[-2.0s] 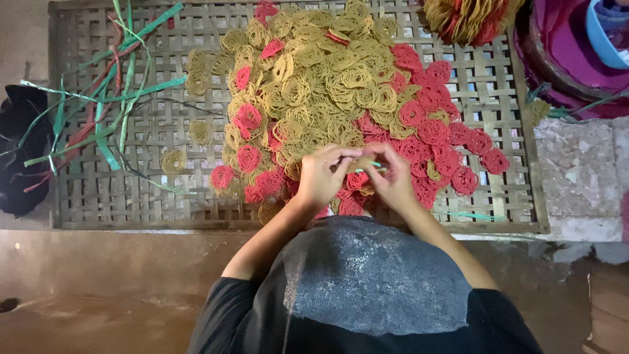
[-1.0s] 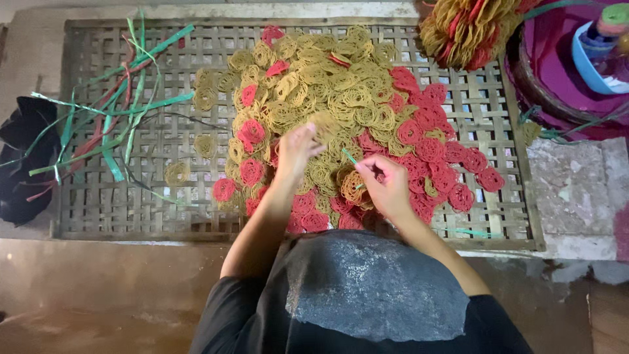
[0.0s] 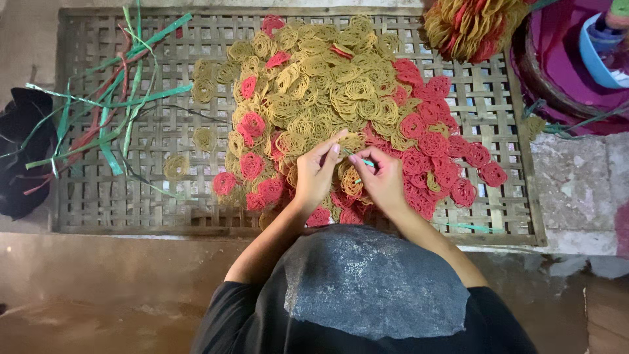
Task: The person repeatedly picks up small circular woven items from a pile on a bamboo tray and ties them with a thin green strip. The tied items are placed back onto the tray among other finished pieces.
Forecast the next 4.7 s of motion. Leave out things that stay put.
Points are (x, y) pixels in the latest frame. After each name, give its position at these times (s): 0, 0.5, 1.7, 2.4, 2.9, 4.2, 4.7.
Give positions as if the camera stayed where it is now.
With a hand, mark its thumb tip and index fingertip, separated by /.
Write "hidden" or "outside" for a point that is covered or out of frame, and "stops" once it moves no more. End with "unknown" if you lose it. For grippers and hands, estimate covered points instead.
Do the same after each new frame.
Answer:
yellow woven disc: hidden hidden hidden (340, 143) (347, 149) (349, 149) (353, 154)
left hand: (337, 146)/(344, 131) (342, 161)/(354, 142) (310, 146)/(325, 119) (328, 150)/(330, 134) (336, 159)/(340, 140) (333, 160)/(345, 148) (346, 162)/(348, 152)
right hand: (353, 159)/(355, 162) (356, 158)/(357, 162) (368, 168)/(362, 167) (354, 161)/(354, 161) (356, 158)/(358, 159) (352, 158)/(355, 156) (359, 161)/(356, 156)

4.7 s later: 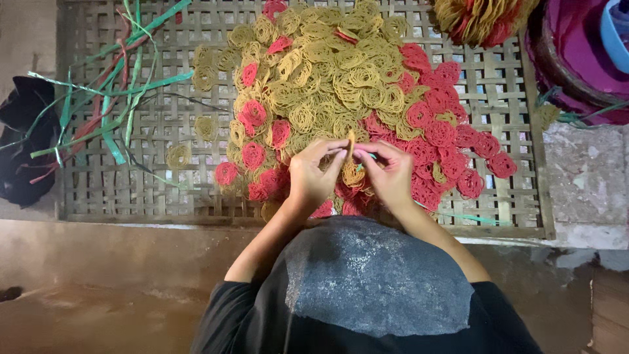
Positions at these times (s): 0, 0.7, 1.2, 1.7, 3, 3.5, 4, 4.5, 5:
yellow woven disc: (351, 145) (334, 135) hidden hidden hidden hidden hidden hidden hidden
left hand: (343, 153)/(345, 142) (325, 146)/(329, 127) (318, 146)/(317, 126) (326, 136)/(329, 116) (325, 164)/(325, 147) (319, 143)/(331, 126) (326, 145)/(337, 128) (329, 146)/(340, 128) (331, 149)/(340, 129)
right hand: (358, 152)/(354, 146) (360, 150)/(361, 147) (358, 152)/(354, 146) (347, 146)/(351, 142) (375, 145)/(372, 143) (345, 155)/(348, 152) (345, 153)/(350, 151) stops

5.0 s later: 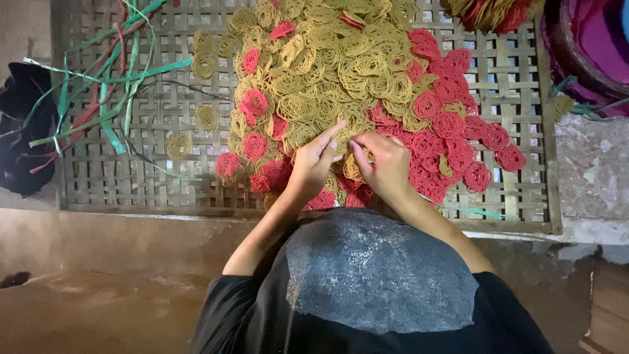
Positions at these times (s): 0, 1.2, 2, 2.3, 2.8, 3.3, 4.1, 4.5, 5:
green strip with threaded woven discs: (352, 166) (352, 167) (352, 166) (351, 166) (355, 164) (352, 165) (353, 169) (339, 183) (345, 167)
yellow woven disc: (345, 136) (344, 141) (356, 155) hidden hidden hidden hidden hidden hidden
left hand: (335, 142)/(344, 122) (333, 145)/(343, 138) (351, 154)/(351, 148) (339, 146)/(341, 144) (308, 137)/(309, 131) (292, 162)/(289, 151) (351, 194)/(362, 185) (334, 172)/(341, 164) (302, 162)/(288, 151)
right hand: (352, 143)/(355, 142) (344, 147)/(342, 128) (364, 154)/(364, 145) (364, 161)/(363, 157) (370, 139)/(368, 140) (373, 205)/(360, 197) (360, 170)/(366, 168) (335, 173)/(328, 151) (356, 150)/(355, 153)

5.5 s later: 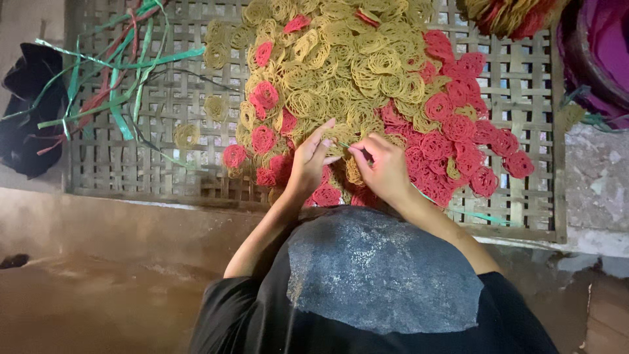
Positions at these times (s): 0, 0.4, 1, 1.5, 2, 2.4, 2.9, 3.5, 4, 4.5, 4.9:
green strip with threaded woven discs: (354, 169) (354, 171) (353, 169) (372, 169) (377, 167) (372, 169) (371, 170) (368, 171) (368, 172) (370, 166) (361, 173)
yellow woven disc: (339, 137) (346, 138) (357, 139) hidden hidden hidden hidden hidden hidden hidden hidden
yellow woven disc: hidden hidden hidden hidden (417, 71) (369, 100) (362, 116) hidden hidden hidden hidden
yellow woven disc: hidden hidden hidden hidden hidden hidden hidden (365, 125) (370, 134) (468, 70) (477, 65)
yellow woven disc: hidden hidden hidden hidden hidden hidden hidden (353, 122) (341, 114) (354, 123) (358, 129)
left hand: (327, 139)/(334, 118) (337, 147)/(344, 126) (341, 145)/(351, 136) (389, 111)/(412, 93) (398, 77)/(400, 72) (352, 108)/(356, 95) (326, 90)/(324, 72) (356, 118)/(364, 108) (344, 101)/(352, 94) (343, 120)/(352, 102) (356, 129)/(366, 109)
right hand: (351, 149)/(355, 149) (353, 148)/(361, 150) (362, 147)/(362, 140) (388, 147)/(379, 146) (402, 139)/(398, 139) (388, 132)/(386, 137) (387, 134)/(384, 136) (366, 132)/(369, 126) (367, 142)/(371, 140) (399, 120)/(392, 123) (362, 137)/(358, 160)

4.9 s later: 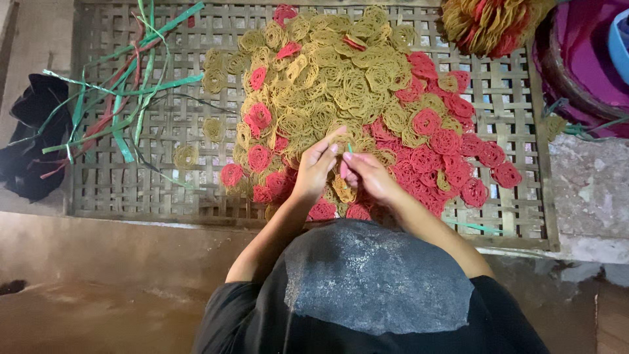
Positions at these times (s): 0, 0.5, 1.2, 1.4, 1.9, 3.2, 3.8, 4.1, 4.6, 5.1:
yellow woven disc: (339, 144) (344, 146) (345, 149) (343, 150) (341, 154) (341, 171) hidden hidden hidden hidden
yellow woven disc: hidden hidden hidden hidden hidden hidden hidden hidden (300, 135) (332, 150)
left hand: (337, 144)/(346, 126) (342, 149)/(350, 130) (340, 157)/(353, 135) (327, 158)/(347, 144) (337, 159)/(346, 147) (335, 168)/(333, 166) (327, 169)/(322, 168) (336, 166)/(331, 166) (300, 137)/(296, 131) (327, 161)/(325, 142)
right hand: (343, 151)/(340, 173) (347, 151)/(347, 171) (347, 150)/(350, 170) (348, 152)/(351, 173) (348, 159)/(346, 179) (343, 172)/(333, 182) (338, 187)/(337, 177) (342, 172)/(340, 170) (350, 169)/(349, 170) (344, 161)/(348, 161)

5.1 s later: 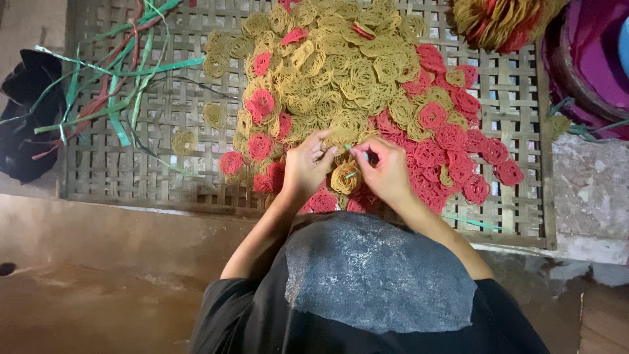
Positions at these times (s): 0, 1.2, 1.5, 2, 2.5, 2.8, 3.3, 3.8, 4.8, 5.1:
left hand: (335, 150)/(335, 130) (343, 155)/(341, 134) (342, 156)/(340, 136) (338, 156)/(333, 131) (330, 156)/(326, 139) (332, 157)/(328, 140) (334, 159)/(333, 142) (330, 148)/(331, 138) (336, 149)/(339, 133) (336, 150)/(338, 135)
right hand: (354, 150)/(357, 151) (350, 151)/(356, 152) (347, 153)/(353, 151) (346, 151)/(350, 146) (347, 153)/(352, 154) (348, 151)/(352, 152) (347, 149)/(353, 151) (347, 147)/(343, 138) (352, 147)/(355, 147) (353, 147)/(353, 148)

